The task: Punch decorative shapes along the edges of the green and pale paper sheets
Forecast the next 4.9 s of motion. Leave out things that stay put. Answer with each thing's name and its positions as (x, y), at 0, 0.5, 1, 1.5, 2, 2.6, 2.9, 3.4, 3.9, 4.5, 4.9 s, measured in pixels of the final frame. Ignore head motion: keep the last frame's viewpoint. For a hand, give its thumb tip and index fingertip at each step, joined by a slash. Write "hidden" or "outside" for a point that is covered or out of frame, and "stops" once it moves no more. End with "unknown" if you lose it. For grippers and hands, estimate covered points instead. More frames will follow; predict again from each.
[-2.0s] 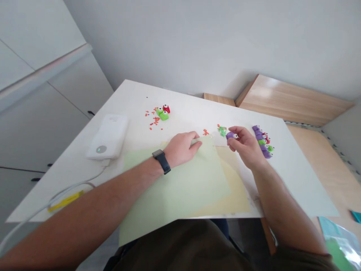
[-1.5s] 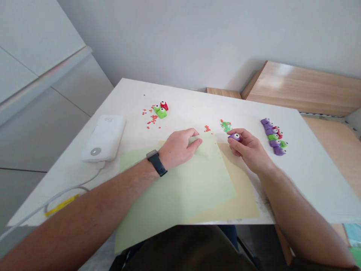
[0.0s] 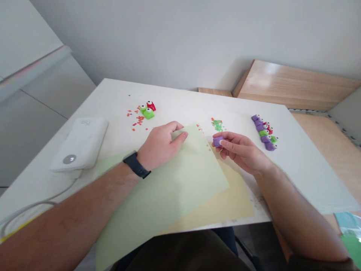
purple frog-shaped paper punch: (218, 142) (217, 147) (216, 150) stops
right hand: (221, 143)/(216, 139) (216, 150)/(213, 146) (214, 154)/(211, 148) (210, 157)/(208, 151) (210, 158)/(209, 148) (211, 158)/(209, 150) (210, 158)/(211, 150) (211, 158)/(211, 153) stops

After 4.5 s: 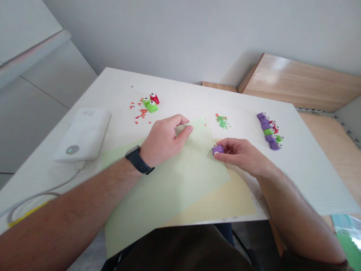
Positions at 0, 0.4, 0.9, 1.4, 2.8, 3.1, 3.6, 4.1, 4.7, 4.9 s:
purple frog-shaped paper punch: (218, 150) (218, 149) (219, 149) (218, 149) (231, 125) (232, 126) (233, 126) (237, 126) stops
right hand: (214, 156)/(214, 152) (214, 155)/(214, 152) (214, 155)/(216, 152) (214, 156)/(217, 152) (227, 130)/(228, 121) (229, 130)/(230, 120) (232, 131)/(234, 121) (235, 130)/(237, 123) unknown

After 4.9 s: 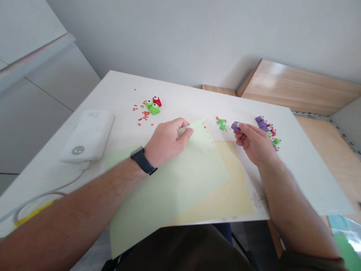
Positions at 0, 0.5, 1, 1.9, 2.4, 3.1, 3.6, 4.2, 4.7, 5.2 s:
purple frog-shaped paper punch: (236, 126) (238, 127) (240, 127) (225, 141) (222, 145) (220, 149) stops
left hand: (192, 131)/(189, 133) (192, 131)/(189, 133) (192, 131)/(188, 133) (190, 127)/(187, 127) stops
right hand: (240, 124)/(236, 128) (244, 123)/(241, 129) (246, 121)/(239, 129) (226, 142)/(224, 144) (222, 147)/(218, 146) (218, 154)/(218, 152) stops

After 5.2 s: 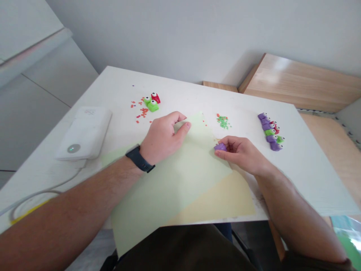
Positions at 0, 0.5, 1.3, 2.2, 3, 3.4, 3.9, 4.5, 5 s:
purple frog-shaped paper punch: (220, 148) (227, 137) (235, 125) (236, 126) (235, 128) (240, 125) (234, 123) (236, 126) (237, 128)
right hand: (216, 154)/(218, 151) (224, 141)/(223, 139) (231, 130)/(234, 120) (234, 131)/(235, 124) (235, 132)/(237, 125) (238, 129)/(242, 122) (234, 128)/(234, 121) (244, 124)/(235, 127) (245, 123)/(230, 128)

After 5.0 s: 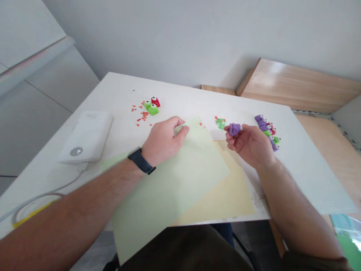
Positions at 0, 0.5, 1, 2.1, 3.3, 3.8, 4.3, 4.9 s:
purple frog-shaped paper punch: (234, 129) (234, 131) (232, 131) (223, 143) (222, 143) (222, 147) stops
right hand: (242, 125)/(228, 130) (242, 125)/(226, 132) (239, 124)/(229, 134) (222, 146)/(220, 147) (224, 144)/(219, 147) (222, 149)/(217, 149) (220, 154)/(217, 152) (219, 154)/(217, 153)

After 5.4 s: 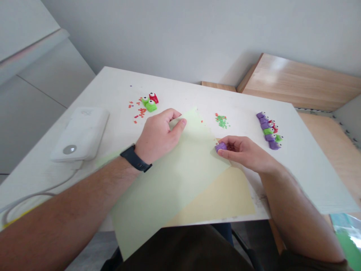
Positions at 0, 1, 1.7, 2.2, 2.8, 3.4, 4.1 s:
purple frog-shaped paper punch: (221, 147) (221, 146) (221, 144) (229, 132) (235, 122) (236, 128) (236, 127)
right hand: (219, 152)/(218, 151) (217, 152)/(219, 150) (217, 150)/(217, 147) (228, 134)/(225, 133) (232, 128)/(236, 117) (234, 131)/(236, 126) (240, 123)/(236, 124)

